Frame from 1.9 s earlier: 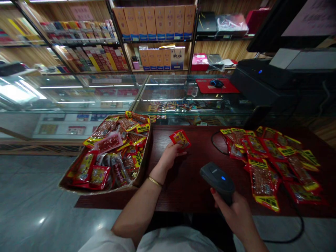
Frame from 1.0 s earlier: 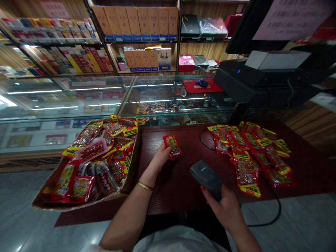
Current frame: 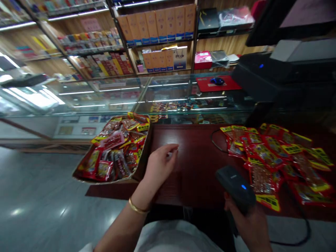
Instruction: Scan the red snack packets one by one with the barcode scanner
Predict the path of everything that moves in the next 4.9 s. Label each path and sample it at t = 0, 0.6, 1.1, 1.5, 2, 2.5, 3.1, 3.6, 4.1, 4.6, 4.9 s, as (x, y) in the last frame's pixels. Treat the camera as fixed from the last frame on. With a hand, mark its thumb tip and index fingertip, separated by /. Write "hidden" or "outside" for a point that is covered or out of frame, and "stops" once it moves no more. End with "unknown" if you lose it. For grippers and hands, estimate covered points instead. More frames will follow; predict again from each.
black barcode scanner: (236, 187) (215, 183) (217, 182) (219, 183) (209, 181) (210, 181) (246, 193) (234, 188) (212, 185) (217, 185) (218, 184)
clear packet of dark snack: (121, 165) (144, 157) (164, 150) (170, 155) (172, 161) (174, 160) (225, 149) (252, 136) stops
clear packet of dark snack: hidden hidden hidden hidden hidden hidden hidden hidden hidden (128, 150) (174, 144)
left hand: (174, 151)/(177, 146) (120, 163)/(120, 151) (157, 135)/(158, 128) (173, 137)/(178, 140) (181, 144)/(190, 154) (182, 146)/(189, 151) (232, 135)/(233, 135) (182, 144)/(183, 137) (117, 163)/(110, 156) (123, 142)/(125, 142) (173, 131)/(176, 136)
right hand: (224, 195)/(226, 205) (206, 194)/(209, 195) (208, 193)/(211, 197) (210, 192)/(214, 202) (203, 191)/(204, 189) (205, 191)/(204, 188) (237, 200)/(234, 200) (225, 197)/(226, 200) (204, 198)/(206, 196) (208, 195)/(210, 196) (209, 195)/(211, 197)

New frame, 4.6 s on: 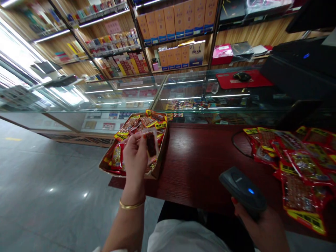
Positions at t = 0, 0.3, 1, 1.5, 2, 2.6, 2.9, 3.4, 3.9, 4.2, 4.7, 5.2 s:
black barcode scanner: (244, 191) (245, 191) (235, 184) (237, 184) (261, 197) (254, 194) (241, 185) (246, 190) (242, 183) (230, 180) (226, 177) (230, 178)
clear packet of dark snack: (150, 145) (193, 143) (194, 152) (196, 152) (221, 150) (248, 145) stops
small red snack packet: hidden hidden hidden hidden hidden hidden hidden (129, 136) (198, 138) (196, 136) stops
left hand: (147, 137)/(147, 138) (194, 129)/(196, 135) (200, 139)/(208, 146) (201, 141)/(208, 147) (232, 144)/(230, 145) (184, 147)/(187, 140) (133, 150)/(128, 140) (131, 141)/(132, 140) (198, 145)/(196, 137) (196, 141)/(194, 136) (193, 139)/(192, 134) (195, 141)/(191, 135)
right hand: (233, 201)/(234, 202) (236, 202)/(235, 204) (231, 195)/(229, 188) (232, 194)/(230, 189) (256, 207)/(251, 201) (242, 205)/(244, 211) (232, 191)/(227, 187) (235, 198)/(230, 191) (233, 190)/(225, 184) (222, 189)/(223, 196) (218, 184)/(220, 192) (221, 186)/(223, 196)

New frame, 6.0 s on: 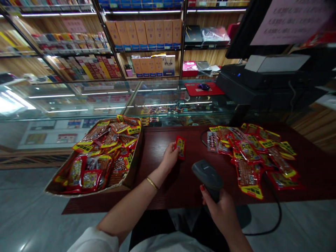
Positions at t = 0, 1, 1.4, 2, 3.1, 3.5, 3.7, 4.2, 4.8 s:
black barcode scanner: (208, 178) (208, 183) (215, 185) (213, 179) (198, 180) (198, 179) (198, 179) (216, 184) (210, 182)
small red snack packet: (180, 148) (209, 137) (209, 137) (209, 137) (209, 137) (209, 137) (209, 137) (209, 137) hidden
small red snack packet: (91, 180) (84, 178) (82, 176) (179, 145) (167, 146) (167, 146) (167, 146) (201, 139) (210, 136)
left hand: (182, 147)/(179, 144) (99, 180)/(83, 182) (88, 173)/(91, 176) (174, 150)/(174, 147) (169, 141)/(168, 140) (170, 142)/(168, 140) (169, 141)/(168, 140) (199, 138)/(199, 136) (111, 161)/(107, 155)
right hand: (202, 186)/(203, 192) (200, 198)/(204, 203) (206, 201)/(209, 206) (205, 190)/(208, 199) (195, 191)/(195, 186) (196, 190)/(195, 188) (196, 190)/(195, 186) (212, 194)/(211, 191) (206, 195)/(207, 192)

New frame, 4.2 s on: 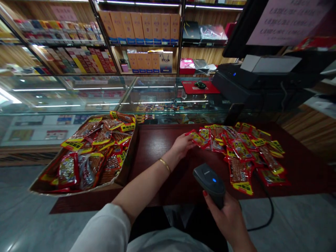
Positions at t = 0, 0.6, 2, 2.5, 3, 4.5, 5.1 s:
black barcode scanner: (209, 183) (204, 180) (203, 180) (196, 180) (194, 187) (199, 187) (206, 189)
small red snack packet: (196, 138) (204, 136) (204, 136) (204, 136) (204, 136) hidden hidden
clear packet of dark snack: (87, 171) hidden (162, 144) (164, 146) (167, 150) (211, 133) (211, 133)
yellow-edged spicy strip packet: hidden hidden (92, 171) (92, 171) (92, 171) hidden (103, 152)
left hand: (194, 137)/(194, 135) (103, 161)/(98, 155) (164, 140)/(167, 143) (165, 142)/(167, 140) (169, 147)/(172, 145) (98, 163)/(93, 156) (99, 154)/(103, 151)
right hand: (205, 192)/(204, 189) (199, 193)/(201, 191) (197, 191)/(199, 192) (192, 190)/(192, 187) (195, 198)/(191, 190) (199, 200)/(198, 195) (202, 202)/(202, 197)

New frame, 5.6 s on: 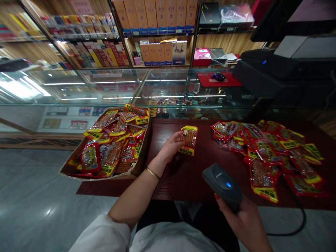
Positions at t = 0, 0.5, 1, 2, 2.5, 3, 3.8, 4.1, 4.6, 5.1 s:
black barcode scanner: (223, 185) (220, 181) (224, 179) (258, 196) (229, 187) (226, 190) (219, 178) (219, 178) (223, 177) (219, 177)
yellow-edged spicy strip packet: (188, 141) (178, 141) (183, 147) (242, 158) (241, 168) stops
yellow-edged spicy strip packet: (112, 157) (112, 157) (112, 157) (112, 157) (112, 155) (111, 152) (185, 140) (183, 141) (180, 147) (181, 153)
left hand: (187, 145)/(187, 134) (178, 140)/(183, 137) (181, 145)/(192, 146) (228, 155)/(230, 150) (118, 152)/(115, 148) (105, 152)/(106, 152) (181, 139)/(183, 132) (181, 137)/(181, 138) (188, 149)/(189, 144) (183, 159)/(192, 153)
right hand: (218, 197)/(216, 192) (214, 193)/(214, 190) (216, 190)/(216, 189) (244, 206)/(239, 202) (220, 199)/(218, 198) (219, 205)/(219, 201) (212, 189)/(214, 195) (212, 188)/(214, 195) (215, 187)/(215, 186) (214, 187)/(212, 183)

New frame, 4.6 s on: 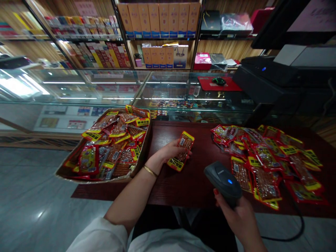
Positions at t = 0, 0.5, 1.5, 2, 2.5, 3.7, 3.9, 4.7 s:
black barcode scanner: (223, 182) (220, 182) (245, 199) (236, 195) (229, 192) (218, 184) (218, 183) (230, 195)
yellow-edged spicy strip packet: (181, 150) (182, 156) (236, 162) (241, 168) stops
small red snack packet: (88, 160) (88, 160) (88, 160) (86, 160) (126, 138) (182, 139) (182, 138) (197, 148)
left hand: (189, 152)/(189, 147) (184, 162)/(192, 156) (227, 165)/(229, 155) (95, 158)/(86, 158) (119, 144)/(123, 138) (185, 141)/(190, 133) (185, 139)/(187, 129) (198, 146)/(198, 144)
right hand: (215, 192)/(215, 191) (214, 193)/(213, 188) (235, 212)/(232, 210) unknown

